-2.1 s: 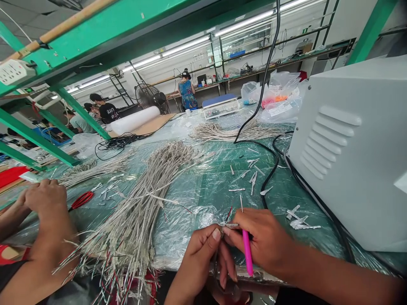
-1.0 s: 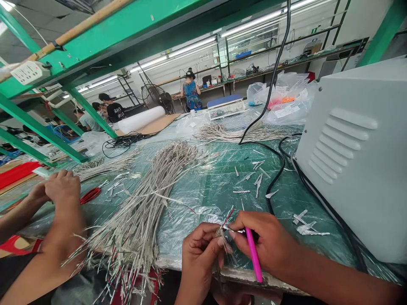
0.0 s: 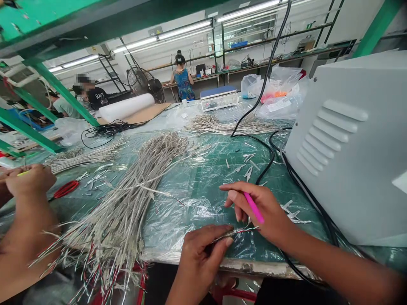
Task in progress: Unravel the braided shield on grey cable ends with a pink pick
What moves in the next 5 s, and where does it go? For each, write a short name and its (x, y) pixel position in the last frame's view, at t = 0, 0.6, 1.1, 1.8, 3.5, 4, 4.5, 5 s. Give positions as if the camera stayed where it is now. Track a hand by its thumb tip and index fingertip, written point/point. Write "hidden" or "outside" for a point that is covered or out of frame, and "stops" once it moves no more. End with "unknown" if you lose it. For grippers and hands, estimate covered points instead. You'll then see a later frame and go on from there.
pink pick tool: (252, 205) (265, 232) (256, 242) (262, 243) (245, 227) (246, 243) (247, 204) (252, 191)
grey braided cable: (228, 235) (234, 240) (230, 235) (231, 236) (211, 223) (211, 223) (207, 222) hidden
left hand: (229, 238)/(235, 232) (231, 240)/(236, 245) (227, 234)/(224, 257) (228, 236)/(228, 255) (210, 229)/(213, 234) (212, 223)/(207, 232) (208, 233)/(207, 238) unknown
right hand: (229, 193)/(219, 194) (241, 238)/(240, 243) (242, 231)/(243, 239) (238, 234)/(243, 241) (214, 223)/(221, 231) (217, 226)/(225, 237) (228, 198)/(230, 200) (237, 186)/(239, 191)

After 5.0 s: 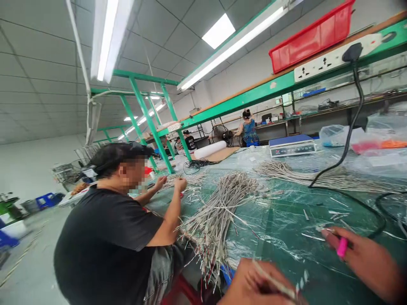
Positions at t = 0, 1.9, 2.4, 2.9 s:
pink pick tool: (343, 247) (340, 245) (347, 245) (355, 246)
right hand: (321, 234)/(324, 242) (321, 233)/(330, 248) unknown

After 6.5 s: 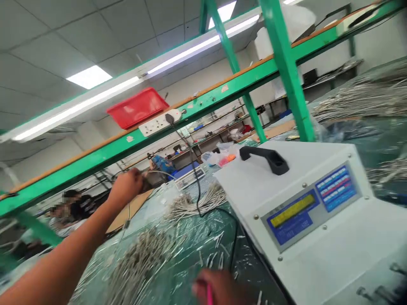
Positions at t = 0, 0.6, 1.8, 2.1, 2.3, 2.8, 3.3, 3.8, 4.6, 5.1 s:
pink pick tool: hidden (219, 300) (212, 297) (214, 300) outside outside (214, 289) (221, 284) stops
grey braided cable: (145, 173) outside outside outside outside outside (195, 304) (198, 304) stops
left hand: (149, 179)/(146, 178) outside (180, 253)/(190, 250) (182, 255)/(186, 256) (178, 253)/(182, 266) (178, 253)/(179, 268) (188, 258)/(190, 251) (195, 261)/(197, 252) (197, 261)/(198, 253) (198, 262)/(198, 257)

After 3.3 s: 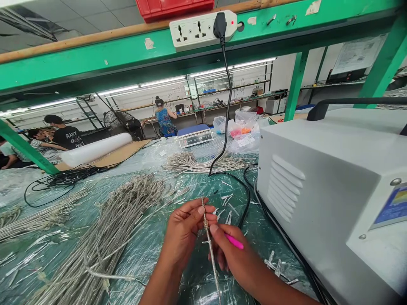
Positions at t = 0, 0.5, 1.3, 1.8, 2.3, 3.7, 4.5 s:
pink pick tool: (231, 240) (251, 239) (247, 238) (246, 238) (246, 237) (248, 240) (250, 236)
grey braided cable: (211, 248) (217, 250) (220, 253) stops
left hand: (207, 207)/(207, 201) (217, 211)/(215, 204) (219, 212)/(217, 205) (221, 213)/(218, 209) (221, 214)/(218, 212) (219, 213)/(207, 207) (219, 212)/(209, 205)
right hand: (213, 221)/(208, 241) (228, 218)/(224, 214) (225, 218)/(216, 216) (226, 218)/(217, 219) (224, 217)/(217, 221) (226, 221)/(217, 223) (229, 215)/(219, 216)

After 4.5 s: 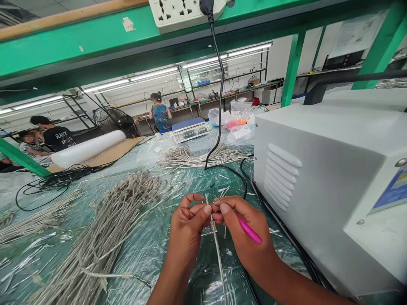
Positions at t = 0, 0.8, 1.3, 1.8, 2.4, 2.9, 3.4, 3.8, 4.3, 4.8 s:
pink pick tool: (245, 228) (254, 231) (247, 232) (246, 232) (245, 232) (240, 234) (240, 231) (247, 224) (244, 238) (241, 233)
grey braided cable: (216, 245) (216, 247) (216, 248) (216, 249) (216, 248) (206, 253) (204, 258) (204, 263) (205, 255) (206, 255)
left hand: (213, 206)/(203, 199) (213, 205)/(212, 200) (214, 205)/(212, 200) (216, 206)/(213, 202) (215, 206)/(213, 202) (211, 203)/(212, 206) (212, 205)/(216, 209) (212, 205)/(209, 195) (210, 204)/(201, 203) (211, 204)/(200, 204)
right hand: (224, 209)/(214, 209) (235, 211)/(220, 221) (228, 212)/(216, 219) (225, 213)/(213, 215) (225, 214)/(213, 212) (221, 218)/(210, 217) (219, 215)/(207, 215) (228, 207)/(217, 203) (224, 220)/(215, 223) (223, 215)/(217, 223)

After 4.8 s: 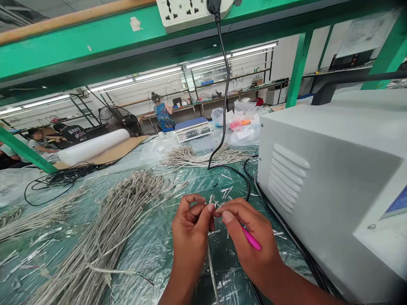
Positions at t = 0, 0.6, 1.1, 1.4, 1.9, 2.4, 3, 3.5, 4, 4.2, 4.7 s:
pink pick tool: (245, 234) (248, 229) (251, 222) (244, 215) (246, 218) (253, 218) (253, 218) (252, 217) (254, 231) (255, 239) (251, 237)
grey braided cable: (209, 254) (210, 253) (209, 246) (209, 246) (222, 252) (222, 253) (219, 250) (208, 256) (215, 254) stops
left hand: (215, 204)/(204, 204) (215, 204)/(211, 200) (209, 200)/(210, 198) (207, 199)/(208, 196) (224, 211)/(225, 208) (227, 217)/(233, 226) (219, 210)/(224, 214) (209, 200)/(217, 206) (216, 205)/(219, 208) stops
right hand: (227, 215)/(221, 223) (229, 208)/(226, 229) (233, 203)/(224, 207) (230, 202)/(223, 195) (226, 205)/(221, 211) (230, 201)/(225, 212) (231, 199)/(229, 215) (232, 207)/(227, 195) (227, 214)/(223, 211) (228, 221)/(221, 215) (226, 220)/(216, 220)

